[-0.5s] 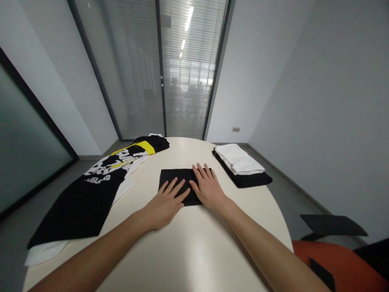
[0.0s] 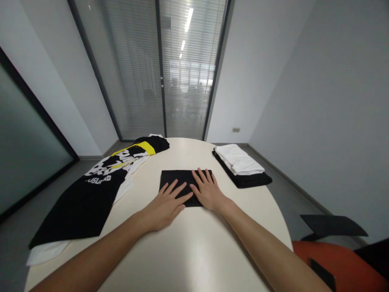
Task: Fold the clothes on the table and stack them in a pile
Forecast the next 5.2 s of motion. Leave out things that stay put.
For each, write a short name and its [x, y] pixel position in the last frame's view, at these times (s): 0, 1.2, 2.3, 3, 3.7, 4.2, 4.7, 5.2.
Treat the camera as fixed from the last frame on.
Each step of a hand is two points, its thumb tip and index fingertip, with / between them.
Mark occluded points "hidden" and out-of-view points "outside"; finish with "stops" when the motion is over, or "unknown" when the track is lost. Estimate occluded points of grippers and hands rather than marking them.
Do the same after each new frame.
plain black folded garment: [187, 187] [189, 189] [194, 192] [190, 189] [200, 189] [233, 140] [243, 155] [246, 154]
left hand: [184, 204]/[193, 194] [164, 183]/[160, 172] [173, 184]/[171, 176] [172, 178]/[171, 170] [171, 180]/[169, 169] [172, 186]/[171, 174] stops
right hand: [192, 186]/[193, 170] [209, 175]/[210, 167] [216, 170]/[215, 165] [199, 173]/[198, 161] [196, 172]/[195, 170] [234, 130]/[233, 130] [246, 149]/[251, 150] [227, 155]/[233, 151]

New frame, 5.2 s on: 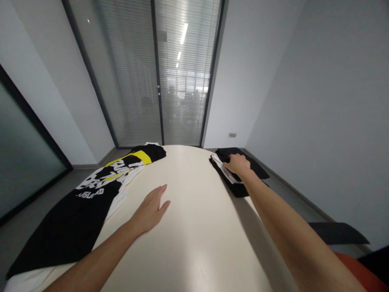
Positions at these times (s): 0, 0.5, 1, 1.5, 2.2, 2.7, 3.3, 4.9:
black T-shirt with yellow and white print: [94, 190] [94, 190] [94, 190] [94, 190] [92, 190] [93, 188] [131, 199] [155, 220]
right hand: [224, 163]/[230, 158] [226, 158]/[229, 158] [223, 166]/[225, 162] [216, 165]/[222, 157] [202, 178]/[204, 172] [202, 181]/[201, 178] [193, 189]/[190, 180] [180, 206]/[182, 197]

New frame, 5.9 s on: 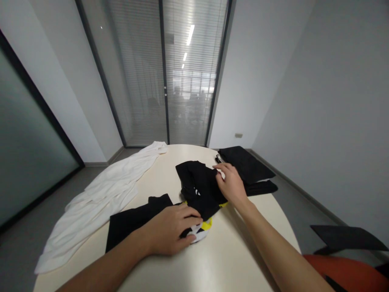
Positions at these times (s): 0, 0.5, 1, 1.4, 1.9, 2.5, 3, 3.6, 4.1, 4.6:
black T-shirt with yellow and white print: [179, 213] [186, 217] [201, 228] [196, 227] [188, 225] [188, 227] [188, 224] [185, 223] [178, 222] [172, 221]
left hand: [194, 238]/[205, 224] [194, 228]/[196, 220] [191, 222]/[197, 206] [174, 194]/[170, 205] [162, 188]/[158, 177] [162, 188]/[159, 182] [154, 182]/[155, 170] [158, 180]/[148, 171] [143, 182]/[147, 165] [135, 174]/[125, 157]
right hand: [218, 173]/[213, 167] [194, 203]/[194, 186] [210, 213]/[193, 193] [218, 201]/[198, 180] [210, 189]/[203, 180] [208, 185]/[201, 181] [209, 184]/[210, 172] [204, 185]/[206, 180] [200, 186]/[206, 179] [202, 197]/[196, 186]

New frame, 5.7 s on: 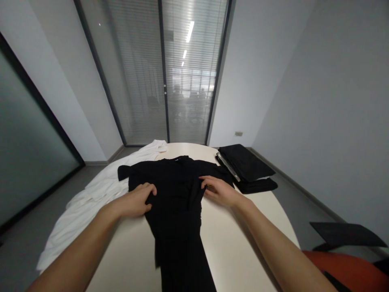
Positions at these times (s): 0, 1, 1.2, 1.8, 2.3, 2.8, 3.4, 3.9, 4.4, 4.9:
black T-shirt with yellow and white print: [176, 216] [162, 202] [164, 203] [171, 207] [176, 208] [180, 211] [182, 217] [184, 218] [181, 219] [180, 218]
left hand: [149, 205]/[156, 197] [146, 180]/[145, 183] [142, 180]/[142, 183] [175, 206]/[177, 200] [181, 226]/[181, 227] [177, 240]/[179, 232] [184, 270]/[189, 263] [177, 219]/[177, 220] [165, 246]/[165, 246] [168, 192]/[169, 186]
right hand: [206, 191]/[202, 189] [199, 197]/[192, 188] [205, 206]/[196, 204] [199, 216]/[189, 198] [203, 226]/[191, 219] [217, 223]/[212, 222] [212, 204]/[206, 201] [215, 193]/[217, 191] [215, 197]/[223, 198] [216, 184]/[220, 184]

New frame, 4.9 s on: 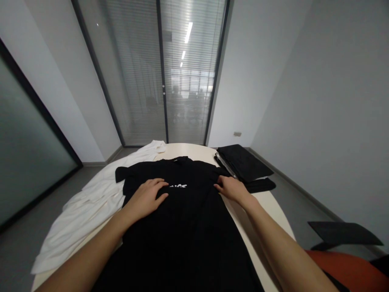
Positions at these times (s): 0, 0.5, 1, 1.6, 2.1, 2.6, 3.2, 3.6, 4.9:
black T-shirt with yellow and white print: [179, 219] [178, 219] [177, 216] [179, 213] [178, 215] [176, 211] [174, 205] [174, 209] [175, 212]
left hand: [167, 193]/[168, 187] [162, 196]/[160, 182] [162, 194]/[162, 179] [163, 190]/[163, 176] [165, 191]/[165, 178] [165, 189]/[164, 176] [154, 179]/[150, 170] [150, 177]/[148, 174] [134, 184]/[128, 179]
right hand: [216, 185]/[220, 184] [213, 173]/[212, 170] [206, 165]/[209, 164] [204, 162]/[205, 158] [183, 173]/[187, 168] [168, 167]/[173, 162] unknown

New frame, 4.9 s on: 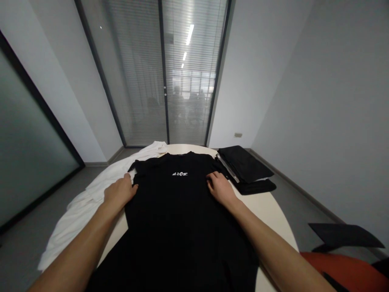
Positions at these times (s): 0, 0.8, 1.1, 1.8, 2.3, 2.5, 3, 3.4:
left hand: [136, 184]/[130, 179] [136, 171]/[134, 168] [154, 183]/[152, 176] [166, 207]/[165, 203] [167, 231]/[168, 229] [167, 229]/[167, 232] [183, 247]/[185, 237] outside/[214, 274]
right hand: [207, 182]/[206, 178] [209, 182]/[207, 180] [214, 237]/[200, 220] [209, 200]/[211, 197] [216, 203]/[218, 200] [222, 209]/[220, 205] [230, 213]/[224, 213] [231, 213]/[223, 210]

